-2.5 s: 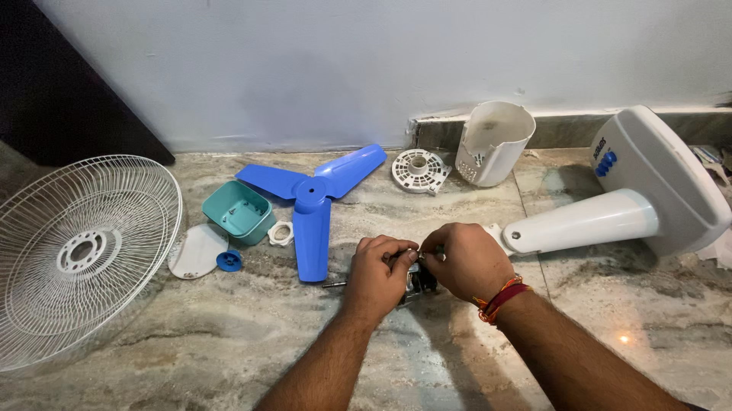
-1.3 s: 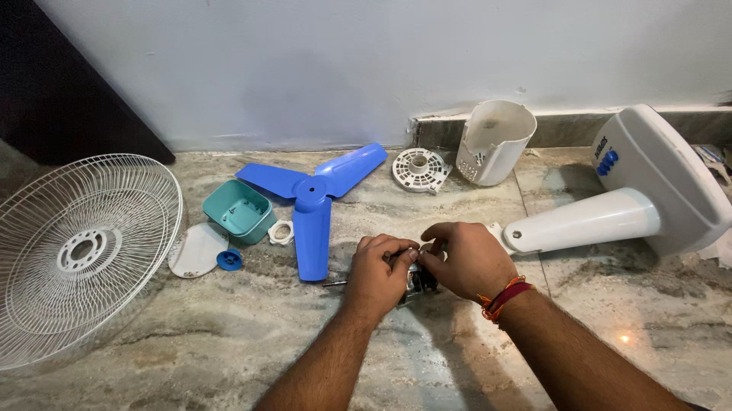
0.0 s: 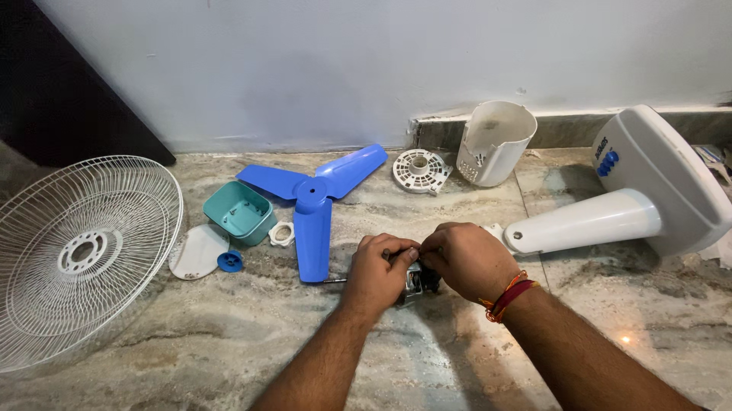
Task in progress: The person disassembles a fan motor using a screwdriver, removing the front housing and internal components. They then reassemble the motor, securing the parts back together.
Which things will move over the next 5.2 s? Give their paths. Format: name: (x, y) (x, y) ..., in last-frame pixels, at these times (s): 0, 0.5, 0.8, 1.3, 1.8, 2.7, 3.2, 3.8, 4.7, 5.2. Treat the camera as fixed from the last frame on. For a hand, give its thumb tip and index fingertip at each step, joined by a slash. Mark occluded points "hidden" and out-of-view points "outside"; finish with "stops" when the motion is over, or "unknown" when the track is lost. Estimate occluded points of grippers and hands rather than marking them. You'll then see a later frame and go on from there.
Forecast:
green-handled screwdriver: hidden hidden hidden hidden hidden (482, 242) (479, 260) (480, 263) (473, 246) (469, 227)
flat metal link arm: hidden hidden hidden hidden hidden hidden (401, 245) (401, 245) (401, 245) (380, 234)
left hand: (414, 252)/(418, 250) (417, 251)/(419, 248) (418, 252)/(420, 250) (417, 249)/(423, 240) (415, 247)/(419, 245) (411, 241)/(408, 220) (413, 223)/(413, 207) (395, 208)/(394, 204) (280, 179)/(281, 170) (406, 253)/(407, 235)
right hand: (426, 259)/(424, 255) (426, 254)/(431, 252) (424, 252)/(437, 261) (424, 251)/(430, 253) (424, 251)/(427, 249) (439, 222)/(436, 228) (441, 218)/(435, 226) (445, 210)/(428, 210) (456, 235)/(443, 216) (449, 235)/(444, 235)

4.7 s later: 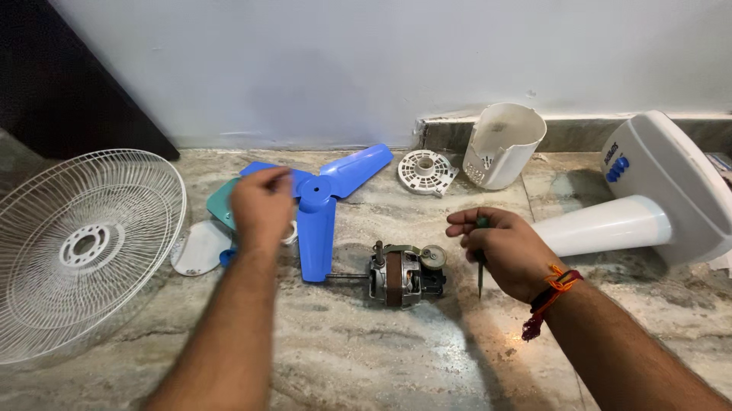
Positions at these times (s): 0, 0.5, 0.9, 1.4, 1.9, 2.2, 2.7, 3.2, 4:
metal fan motor: (401, 276) (401, 276) (401, 276) (401, 276) (410, 288) (411, 287) (427, 289) stops
green-handled screwdriver: (480, 253) (476, 234) (478, 232) (473, 231) (451, 254) (452, 253) (466, 230) (463, 241) (461, 228)
flat metal link arm: (403, 248) (386, 237) (373, 229) (358, 220) (360, 224) (361, 226) (364, 231) stops
left hand: (289, 179)/(290, 171) (412, 258)/(414, 240) (399, 223)/(397, 215) (361, 219)/(354, 206) (414, 254)/(413, 245) (417, 252)/(415, 242) (443, 278)/(431, 255) (442, 287)/(431, 253) (442, 273)/(429, 253)
right hand: (463, 241)/(451, 222) (457, 241)/(451, 241) (455, 239)/(451, 237) (460, 240)/(451, 231) (431, 277)/(435, 249) (434, 277)/(428, 238) (462, 215)/(456, 203) (458, 222)/(458, 216) (460, 218)/(462, 200)

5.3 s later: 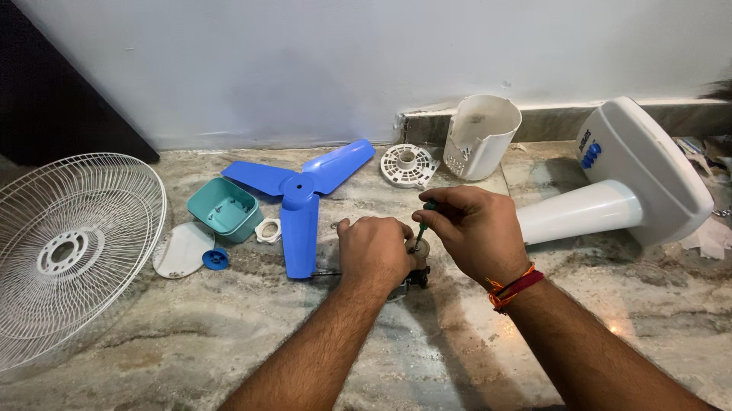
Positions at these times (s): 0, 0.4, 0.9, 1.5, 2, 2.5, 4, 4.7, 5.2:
metal fan motor: (405, 280) (406, 280) (415, 281) (418, 278) (418, 279) (418, 281) (419, 282) (415, 287) (390, 266)
green-handled screwdriver: (423, 226) (421, 229) (424, 226) (430, 230) (430, 235) (432, 236) (431, 236) (462, 229) (468, 241)
round beige plastic gear: (419, 248) (419, 248) (426, 254) (428, 254) (428, 254) (428, 254) (429, 255) (429, 258) (402, 227)
left hand: (420, 265)/(405, 243) (419, 260)/(405, 243) (423, 268)/(410, 254) (417, 260)/(408, 258) (428, 263)/(410, 257) (428, 265)/(411, 258) (427, 270)/(411, 256) (426, 271)/(407, 256) (402, 232)/(407, 224)
right hand: (417, 216)/(426, 199) (414, 216)/(420, 198) (415, 221)/(421, 202) (424, 219)/(427, 204) (427, 220)/(422, 201) (434, 228)/(414, 207) (430, 223)/(431, 206) (467, 203)/(462, 192) (471, 218)/(466, 206)

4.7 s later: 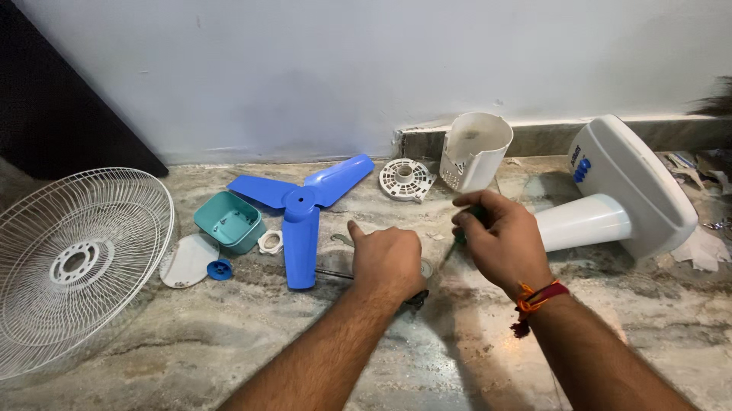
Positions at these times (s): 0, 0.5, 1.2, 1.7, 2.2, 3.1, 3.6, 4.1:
metal fan motor: (412, 298) (388, 278) (363, 287) (368, 294) (379, 283) (384, 284) (380, 274) (368, 238)
green-handled screwdriver: (456, 242) (463, 253) (462, 275) (445, 323) (446, 291) (446, 231) (455, 234) (457, 235)
round beige plastic gear: (426, 269) (399, 239) (370, 254) (376, 263) (354, 217) (415, 230) (428, 235) (429, 237)
left hand: (422, 283)/(404, 268) (400, 244)/(404, 237) (370, 243)/(376, 248) (378, 251)/(387, 254) (351, 200)/(365, 206) (389, 239)/(384, 222) (366, 242)/(364, 240) (348, 215)/(351, 216)
right hand: (460, 217)/(455, 206) (465, 232)/(460, 220) (436, 249)/(429, 240) (390, 270)/(389, 275) (415, 267)/(409, 270) (409, 231)/(413, 228) (420, 236)/(430, 240) (420, 239)/(434, 244)

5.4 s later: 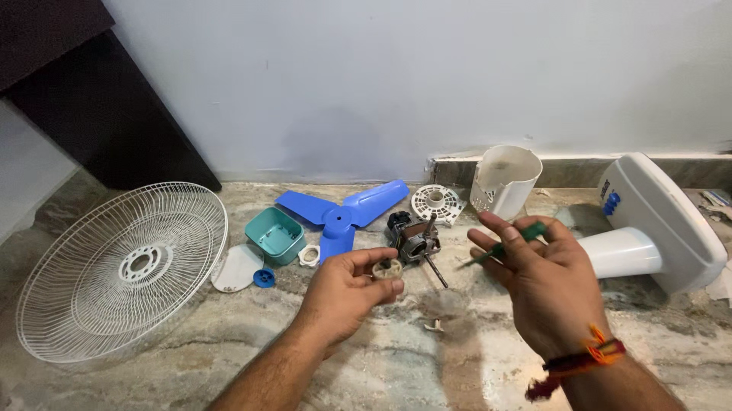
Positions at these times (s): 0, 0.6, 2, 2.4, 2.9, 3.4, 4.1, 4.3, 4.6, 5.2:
green-handled screwdriver: (503, 247) (445, 264) (395, 290) (397, 297) (390, 295) (390, 295) (426, 296) (428, 300) (421, 308) (439, 308)
round beige plastic gear: (388, 271) (356, 261) (372, 272) (373, 276) (377, 282) (378, 281) (387, 298) (379, 306) (414, 324) (421, 331)
left hand: (397, 284)/(397, 257) (354, 244)/(374, 247) (365, 248)/(383, 275) (367, 251)/(382, 279) (371, 260)/(386, 285) (372, 260)/(386, 287) (379, 278)/(395, 292) (383, 289)/(393, 310) (407, 298)/(391, 301) (423, 351)/(420, 321)
right hand: (513, 231)/(511, 229) (466, 272)/(469, 275) (405, 294)/(397, 307) (396, 306)/(391, 293) (398, 311)/(393, 295) (398, 306)/(399, 318) (408, 306)/(418, 321) (407, 307)/(411, 307) (420, 324)/(423, 329) (445, 313)/(444, 311)

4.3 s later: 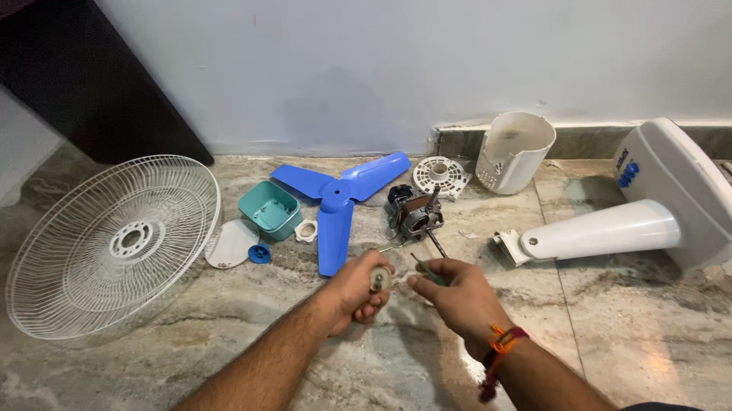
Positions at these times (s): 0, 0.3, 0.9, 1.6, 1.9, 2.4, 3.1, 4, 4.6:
green-handled screwdriver: (431, 272) (424, 280) (442, 280) (430, 299) (427, 297) (426, 299) stops
round beige plastic gear: (381, 279) (416, 296) (423, 304) (426, 310) (425, 307) (426, 308) hidden hidden hidden
left hand: (385, 261)/(395, 282) (410, 271)/(393, 274) (425, 322)/(423, 293) (432, 322)/(428, 296) (431, 323)/(422, 305) (434, 323)/(423, 305) (431, 320)/(422, 313) (437, 319)/(428, 303) (439, 319)/(425, 307)
right hand: (410, 279)/(414, 279) (422, 296)/(425, 301) (448, 285)/(447, 284) (436, 285)/(443, 282) (432, 282)/(436, 283) (429, 285)/(435, 287) (426, 293)/(437, 284) (426, 279)/(440, 264) (430, 279)/(436, 270)

